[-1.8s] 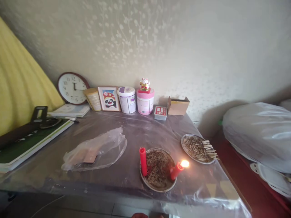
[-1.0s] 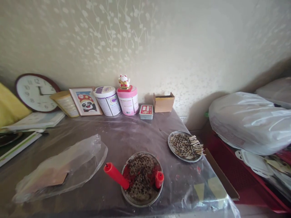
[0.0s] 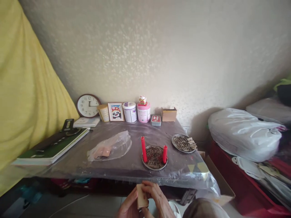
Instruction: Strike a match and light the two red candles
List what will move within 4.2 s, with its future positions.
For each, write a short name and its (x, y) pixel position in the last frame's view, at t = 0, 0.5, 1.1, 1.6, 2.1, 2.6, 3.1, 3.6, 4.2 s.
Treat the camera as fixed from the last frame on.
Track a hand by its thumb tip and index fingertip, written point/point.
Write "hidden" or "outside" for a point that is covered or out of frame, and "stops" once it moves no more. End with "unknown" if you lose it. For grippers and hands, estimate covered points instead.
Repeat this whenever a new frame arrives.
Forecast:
tan matchbox: (142, 196) (140, 190) (139, 188) (140, 190) (139, 190) (138, 191) (137, 191) (137, 194) (137, 195)
left hand: (138, 191)/(143, 187) (135, 187)/(141, 177) (134, 187)/(139, 172) (134, 190)/(138, 173) (134, 190)/(139, 174) (134, 192)/(138, 175) (133, 192)/(138, 176) stops
right hand: (144, 210)/(140, 190) (142, 200)/(140, 182) (140, 195)/(141, 177) (141, 197)/(141, 178) (140, 200)/(140, 180) (140, 202)/(140, 182) stops

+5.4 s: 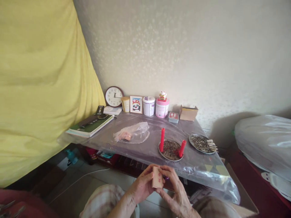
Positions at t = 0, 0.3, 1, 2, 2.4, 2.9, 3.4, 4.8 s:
tan matchbox: (157, 178) (158, 178) (158, 183) (266, 182) hidden hidden hidden hidden
left hand: (154, 174)/(159, 169) (154, 174)/(159, 169) (156, 178)/(158, 174) (163, 182)/(167, 180) (165, 183)/(167, 181) (151, 159)/(150, 158) (127, 144)/(129, 143) (120, 138)/(120, 132)
right hand: (157, 189)/(158, 173) (157, 190)/(159, 174) (156, 196)/(158, 180) (262, 188)/(265, 185) (248, 192)/(243, 189) (150, 164)/(147, 157) (142, 131)/(147, 125) unknown

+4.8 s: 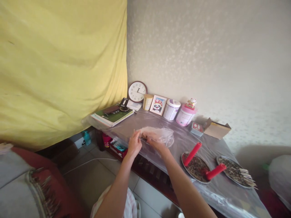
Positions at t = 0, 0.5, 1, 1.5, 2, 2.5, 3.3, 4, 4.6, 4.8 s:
tan matchbox with red-tipped matches: hidden (153, 137) (166, 162) (182, 191) (185, 198) (186, 202) outside (186, 217) (188, 214) (186, 211)
left hand: (141, 138)/(141, 131) (142, 140)/(145, 136) (151, 147)/(152, 147) (183, 188)/(186, 188) (187, 198)/(190, 190) (191, 212)/(189, 196) (180, 210)/(184, 212) (185, 212)/(187, 201) (188, 212)/(190, 200) (187, 213)/(190, 202)

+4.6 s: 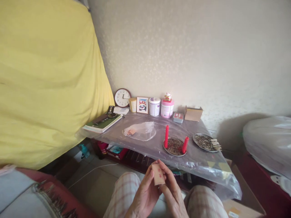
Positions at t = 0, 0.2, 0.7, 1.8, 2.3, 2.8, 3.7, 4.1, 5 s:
tan matchbox with red-tipped matches: (158, 174) (158, 173) (157, 181) (155, 208) (154, 210) (157, 184) (163, 180) (167, 177) (166, 174)
wooden matchstick: hidden hidden hidden hidden (167, 197) (170, 177) (172, 173) (174, 167) (180, 165)
left hand: (154, 170)/(157, 163) (153, 170)/(157, 165) (153, 173)/(159, 173) (158, 195)/(162, 189) (156, 199)/(160, 192) (157, 187)/(157, 172) (163, 183)/(162, 176) (167, 179)/(166, 172) (166, 176)/(164, 168)
right hand: (161, 180)/(160, 163) (159, 180)/(161, 162) (167, 173)/(162, 171) (164, 196)/(161, 200) (176, 198)/(170, 197) (172, 179)/(172, 181) (174, 176)/(173, 177) (174, 172)/(172, 173) (178, 167)/(179, 161)

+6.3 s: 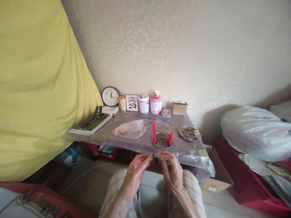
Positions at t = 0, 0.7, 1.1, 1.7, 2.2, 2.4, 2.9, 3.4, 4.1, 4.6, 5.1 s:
tan matchbox with red-tipped matches: (150, 158) (147, 158) (143, 158) (139, 160) (138, 162) (138, 164) (135, 170) (134, 172) stops
wooden matchstick: (160, 155) (165, 147) (165, 145) (169, 138) (167, 136) (166, 134) (163, 130) (161, 124) (159, 122) stops
left hand: (148, 158)/(149, 156) (145, 158)/(146, 157) (140, 159)/(141, 158) (136, 161)/(137, 160) (135, 163)/(136, 162) (134, 165)/(136, 163) (128, 173)/(132, 168) (125, 174)/(131, 170) stops
right hand: (164, 160)/(161, 160) (169, 151)/(168, 151) (169, 147)/(169, 149) (173, 140)/(174, 141) (171, 138)/(173, 139) (170, 137)/(172, 139) (167, 132)/(169, 134) (163, 125)/(166, 128) (161, 123)/(163, 126) stops

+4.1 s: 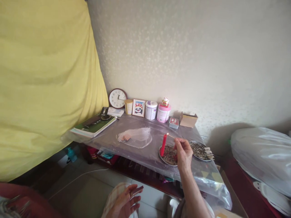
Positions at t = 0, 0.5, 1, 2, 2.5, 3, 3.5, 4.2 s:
wooden matchstick: (171, 136) (170, 136) (169, 136) (171, 136) (190, 145) (190, 150) stops
right hand: (175, 138)/(176, 141) (174, 137)/(175, 140) (173, 137)/(174, 140) (176, 138)/(176, 140) (194, 148)/(195, 151) (195, 153)/(195, 156) (193, 152)/(193, 155) (194, 152)/(193, 155)

